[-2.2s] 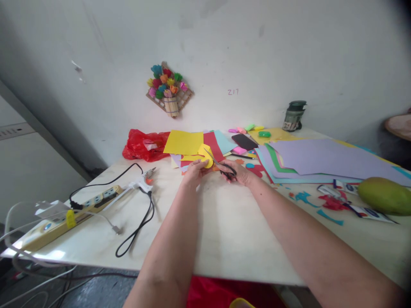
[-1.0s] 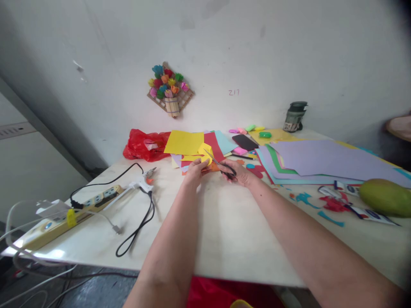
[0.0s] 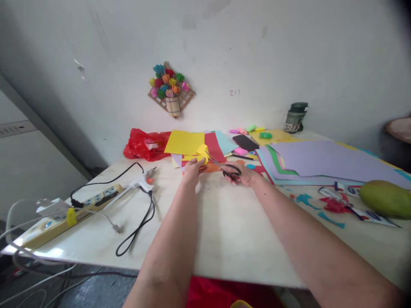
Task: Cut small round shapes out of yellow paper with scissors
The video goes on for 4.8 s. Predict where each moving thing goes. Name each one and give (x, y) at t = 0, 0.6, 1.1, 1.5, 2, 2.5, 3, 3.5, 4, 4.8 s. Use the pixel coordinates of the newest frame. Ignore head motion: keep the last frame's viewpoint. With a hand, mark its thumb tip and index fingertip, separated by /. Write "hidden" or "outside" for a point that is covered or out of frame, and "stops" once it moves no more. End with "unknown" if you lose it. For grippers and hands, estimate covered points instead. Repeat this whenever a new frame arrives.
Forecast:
small yellow paper piece: (203, 156) (206, 158) (206, 159) (206, 159) (208, 159) (209, 160) stops
left hand: (208, 158)/(203, 160) (206, 159)/(199, 164) (207, 158)/(201, 163) (207, 159)/(202, 164) (210, 160)/(203, 166) (212, 162)/(204, 167) (213, 162)/(205, 166) (215, 163)/(207, 167) stops

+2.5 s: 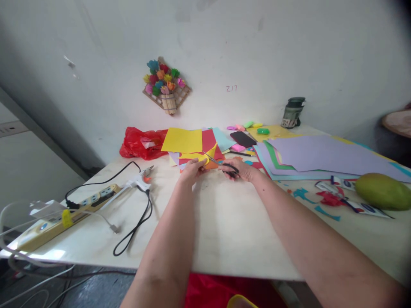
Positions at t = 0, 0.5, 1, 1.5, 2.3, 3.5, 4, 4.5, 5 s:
right hand: (217, 167)/(225, 173) (217, 167)/(225, 172) (217, 167)/(224, 173) (216, 168)/(223, 172) (219, 165)/(223, 170) (219, 165)/(220, 168) stops

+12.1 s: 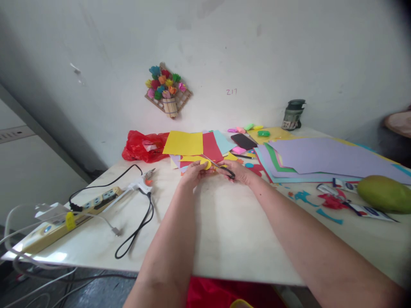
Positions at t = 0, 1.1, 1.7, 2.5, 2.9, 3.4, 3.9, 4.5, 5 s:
black-handled scissors: (221, 168) (220, 169) (229, 165) (227, 163) (227, 163) (225, 167) stops
small yellow paper piece: (206, 163) (204, 163) (207, 161) (216, 164) (214, 163) (211, 163) stops
left hand: (208, 163)/(209, 164) (207, 162)/(206, 165) (210, 162)/(207, 163) (217, 164)/(215, 167) (215, 164)/(211, 165) (212, 163)/(210, 164) stops
right hand: (216, 172)/(216, 169) (214, 175)/(216, 168) (219, 165)/(224, 163) (217, 164)/(222, 157) (216, 165)/(221, 159) (220, 172)/(222, 170) (217, 173)/(224, 175) stops

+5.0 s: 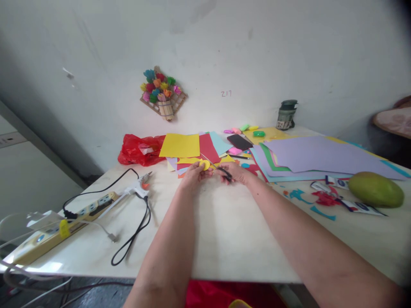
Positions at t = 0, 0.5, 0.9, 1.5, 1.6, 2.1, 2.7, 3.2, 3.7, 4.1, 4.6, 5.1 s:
left hand: (207, 163)/(207, 165) (206, 163)/(205, 165) (206, 164)/(206, 165) (207, 164)/(206, 166) (208, 165)/(206, 166) (207, 164)/(201, 167) (205, 162)/(199, 166) stops
right hand: (211, 173)/(218, 175) (212, 170)/(218, 174) (212, 171)/(218, 174) (212, 171)/(219, 175) (212, 171)/(219, 175) (211, 170)/(218, 175) (207, 173)/(214, 175) (207, 169)/(215, 174) (203, 171)/(209, 173) stops

